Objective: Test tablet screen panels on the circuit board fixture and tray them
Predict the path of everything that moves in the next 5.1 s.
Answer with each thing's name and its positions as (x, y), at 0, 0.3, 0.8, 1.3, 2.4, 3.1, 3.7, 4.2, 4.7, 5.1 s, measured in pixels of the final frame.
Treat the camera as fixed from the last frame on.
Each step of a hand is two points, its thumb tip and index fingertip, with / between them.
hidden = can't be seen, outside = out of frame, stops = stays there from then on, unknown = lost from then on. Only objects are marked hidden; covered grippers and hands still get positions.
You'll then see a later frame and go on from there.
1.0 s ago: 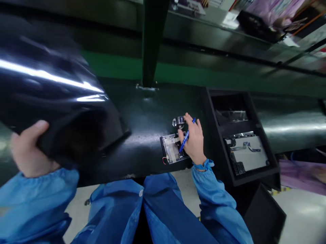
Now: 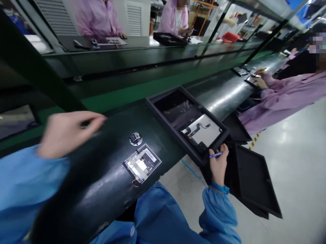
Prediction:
tablet screen panel: (172, 106) (176, 104) (175, 98) (55, 140) (87, 177) (95, 180) (95, 176) stops
blue pen: (216, 155) (212, 155) (212, 156) (220, 159) (115, 193) (102, 164) (112, 185) (142, 163) stops
right hand: (210, 150)/(224, 144) (208, 150)/(221, 145) (209, 150)/(220, 145) (215, 148)/(222, 143) (92, 199)/(104, 199) (88, 164)/(87, 162) (86, 197)/(110, 181) (129, 158)/(132, 158) stops

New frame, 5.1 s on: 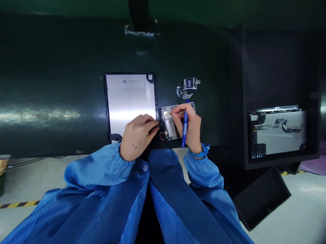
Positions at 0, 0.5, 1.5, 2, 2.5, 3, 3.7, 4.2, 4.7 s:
tablet screen panel: (131, 108) (131, 108) (131, 108) (131, 108) (130, 111) (176, 110) (114, 103) (120, 108) (128, 111)
blue pen: (185, 126) (184, 126) (185, 124) (186, 122) (168, 129) (227, 120) (198, 129) (192, 127) (165, 135)
left hand: (157, 124)/(159, 124) (158, 124)/(160, 124) (158, 122)/(160, 122) (153, 124)/(154, 115) (86, 115)/(100, 111) (117, 110)/(131, 106) (72, 101)/(92, 97) (79, 101)/(106, 100) (86, 107)/(117, 106)
right hand: (173, 114)/(174, 114) (171, 113)/(173, 114) (167, 120)/(172, 113) (166, 114)/(172, 107) (154, 141)/(153, 103) (195, 103)/(208, 68) (188, 112)/(186, 114) (187, 111)/(183, 112) (150, 124)/(169, 86)

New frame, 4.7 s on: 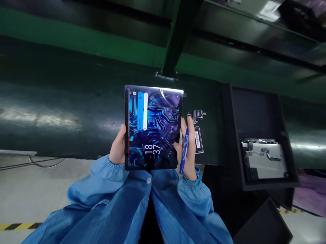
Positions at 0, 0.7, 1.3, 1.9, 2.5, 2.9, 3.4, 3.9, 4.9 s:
tablet screen panel: (153, 128) (157, 132) (159, 135) (159, 141) (154, 140) (155, 143) (156, 140) (151, 137) (145, 130)
blue pen: (184, 149) (208, 137) (220, 174) (207, 141) (197, 112) (193, 114) (193, 112) (209, 110) (196, 146)
clear protective film: hidden (157, 132) (167, 136) (146, 134) (117, 113) (119, 96) (118, 93) (151, 135) hidden
left hand: (127, 121)/(145, 123) (129, 127)/(149, 127) (128, 133)/(145, 133) (140, 132)/(154, 132) (133, 127)/(147, 125) (134, 126)/(148, 128) (134, 123)/(147, 121) (130, 123)/(143, 121) (120, 126)/(130, 125)
right hand: (172, 140)/(190, 116) (195, 118)/(197, 107) (195, 153)/(197, 155) (174, 123)/(184, 138) (184, 100)/(180, 84) (180, 95)/(171, 94) (180, 95)/(170, 92) (209, 92)/(199, 82) (191, 133)/(188, 132)

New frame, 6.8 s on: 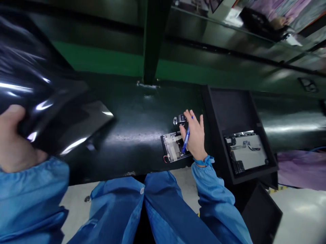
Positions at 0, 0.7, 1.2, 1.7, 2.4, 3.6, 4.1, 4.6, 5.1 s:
tablet screen panel: hidden (95, 29) (128, 56) (128, 56) (128, 56) hidden hidden hidden hidden
tablet screen panel: (246, 152) (246, 152) (246, 152) (256, 155) (138, 140) (138, 136) stops
blue pen: (187, 136) (264, 187) (241, 178) (240, 178) (236, 184) (169, 146) (165, 137) (187, 146) (182, 147)
right hand: (182, 127)/(183, 114) (263, 168)/(286, 166) (242, 169)/(260, 177) (244, 171)/(259, 176) (245, 168)/(234, 156) (147, 137)/(151, 138) (144, 132)/(153, 132) (171, 141)/(174, 140) (171, 139)/(171, 139)

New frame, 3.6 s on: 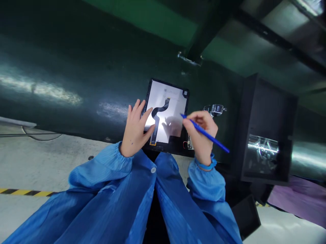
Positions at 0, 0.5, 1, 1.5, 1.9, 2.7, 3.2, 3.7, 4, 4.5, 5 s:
tablet screen panel: (166, 115) (165, 116) (165, 116) (165, 116) (165, 116) (165, 116) (165, 116) (166, 119) (187, 118) (182, 115) (156, 111)
blue pen: (205, 134) (211, 122) (222, 140) (207, 140) (202, 138) (206, 138) (206, 137) (193, 139) (227, 139) (231, 128) (214, 143)
left hand: (155, 124)/(154, 109) (168, 112)/(170, 107) (189, 136)/(190, 133) (184, 135)/(183, 135) (183, 136)/(181, 136) (184, 135)/(183, 135) (183, 136)/(183, 133) (133, 120)/(136, 115) (167, 114)/(183, 118) (150, 102)/(165, 106) (134, 97)/(146, 99)
right hand: (182, 117)/(184, 120) (188, 110)/(196, 113) (206, 129)/(209, 130) (199, 129)/(197, 129) (190, 133)/(194, 129) (196, 128)/(197, 126) (195, 129)/(198, 125) (174, 150)/(189, 114) (213, 144)/(214, 110) (216, 119)/(227, 97) (211, 131)/(206, 131)

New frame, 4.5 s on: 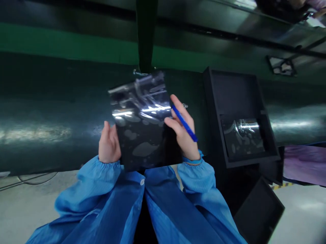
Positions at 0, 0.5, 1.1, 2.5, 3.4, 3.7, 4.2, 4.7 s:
tablet screen panel: (145, 122) (124, 125) (130, 129) (141, 133) (143, 136) (140, 136) (145, 140) (148, 141)
blue pen: (183, 122) (188, 138) (190, 140) (181, 132) (205, 164) (204, 171) (172, 116) (172, 99)
clear protective film: hidden hidden hidden (140, 134) (146, 134) (141, 141) (84, 132) (99, 98)
left hand: (108, 119)/(126, 119) (92, 120)/(108, 118) (100, 122)/(114, 119) (109, 133)/(124, 126) (110, 136)/(125, 135) (112, 133)/(128, 130) (119, 134)/(131, 132) (120, 123)/(136, 120)
right hand: (167, 118)/(171, 96) (182, 128)/(178, 129) (178, 129)/(178, 123) (160, 132)/(183, 95) (182, 151)/(180, 155) (169, 156)/(172, 160) (152, 139)/(165, 76) (164, 92)/(161, 75)

